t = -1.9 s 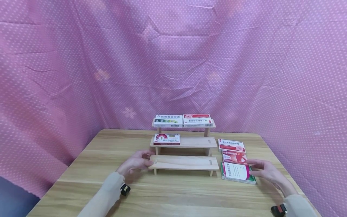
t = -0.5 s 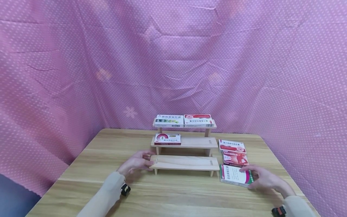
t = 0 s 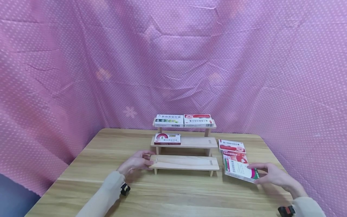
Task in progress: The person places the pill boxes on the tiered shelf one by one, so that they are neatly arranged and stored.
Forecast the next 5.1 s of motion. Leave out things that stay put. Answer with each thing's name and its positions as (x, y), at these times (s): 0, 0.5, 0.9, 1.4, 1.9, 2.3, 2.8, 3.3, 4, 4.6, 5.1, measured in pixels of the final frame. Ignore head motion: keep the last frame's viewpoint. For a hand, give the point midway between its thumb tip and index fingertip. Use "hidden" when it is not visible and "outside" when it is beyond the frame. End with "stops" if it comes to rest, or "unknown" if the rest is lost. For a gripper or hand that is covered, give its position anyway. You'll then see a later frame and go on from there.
white, green and magenta pill box: (241, 171) (239, 158) (233, 152) (225, 150) (217, 145) (210, 142) (204, 139) (199, 140) (197, 140) stops
right hand: (248, 174) (247, 163) (242, 158) (233, 155) (224, 150) (218, 147) (212, 144) (207, 144) (205, 143) stops

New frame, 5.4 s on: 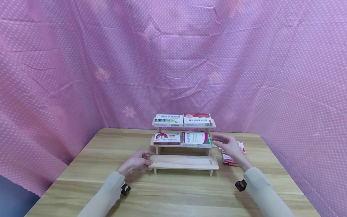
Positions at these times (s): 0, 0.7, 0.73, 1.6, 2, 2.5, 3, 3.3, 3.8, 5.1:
right hand: (210, 138) (223, 141) (224, 141) (231, 153) (233, 156) (234, 159) (234, 163) (234, 163) stops

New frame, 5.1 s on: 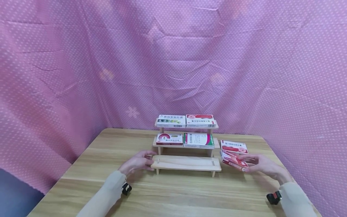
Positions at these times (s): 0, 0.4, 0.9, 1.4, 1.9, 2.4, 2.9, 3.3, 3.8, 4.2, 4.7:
red pill box with figure picture: (235, 161) (227, 162) (214, 164) (201, 163) (190, 162) (183, 162) (176, 161) (171, 160) (168, 160) stops
right hand: (239, 164) (232, 165) (223, 165) (207, 163) (196, 163) (190, 163) (181, 161) (177, 161) stops

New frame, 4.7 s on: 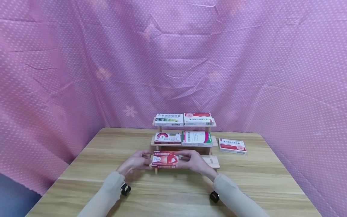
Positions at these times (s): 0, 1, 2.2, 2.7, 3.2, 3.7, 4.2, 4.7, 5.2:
white pill box with red band: (233, 146) (233, 146) (233, 146) (233, 146) (232, 146) (230, 148) (231, 149) (235, 150) (236, 154)
right hand: (173, 159) (196, 159) (221, 153) (229, 146) (232, 147) (232, 152) (235, 154) (240, 155) (243, 158)

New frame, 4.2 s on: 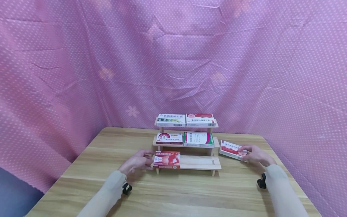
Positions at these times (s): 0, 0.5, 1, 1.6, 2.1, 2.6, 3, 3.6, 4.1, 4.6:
white pill box with red band: (233, 151) (237, 152) (238, 155) (235, 161) (228, 163) (219, 162) (211, 162) (202, 162) (199, 161) (198, 161)
right hand: (237, 156) (242, 157) (245, 160) (244, 164) (236, 164) (226, 163) (218, 163) (208, 165) (206, 163) (205, 163)

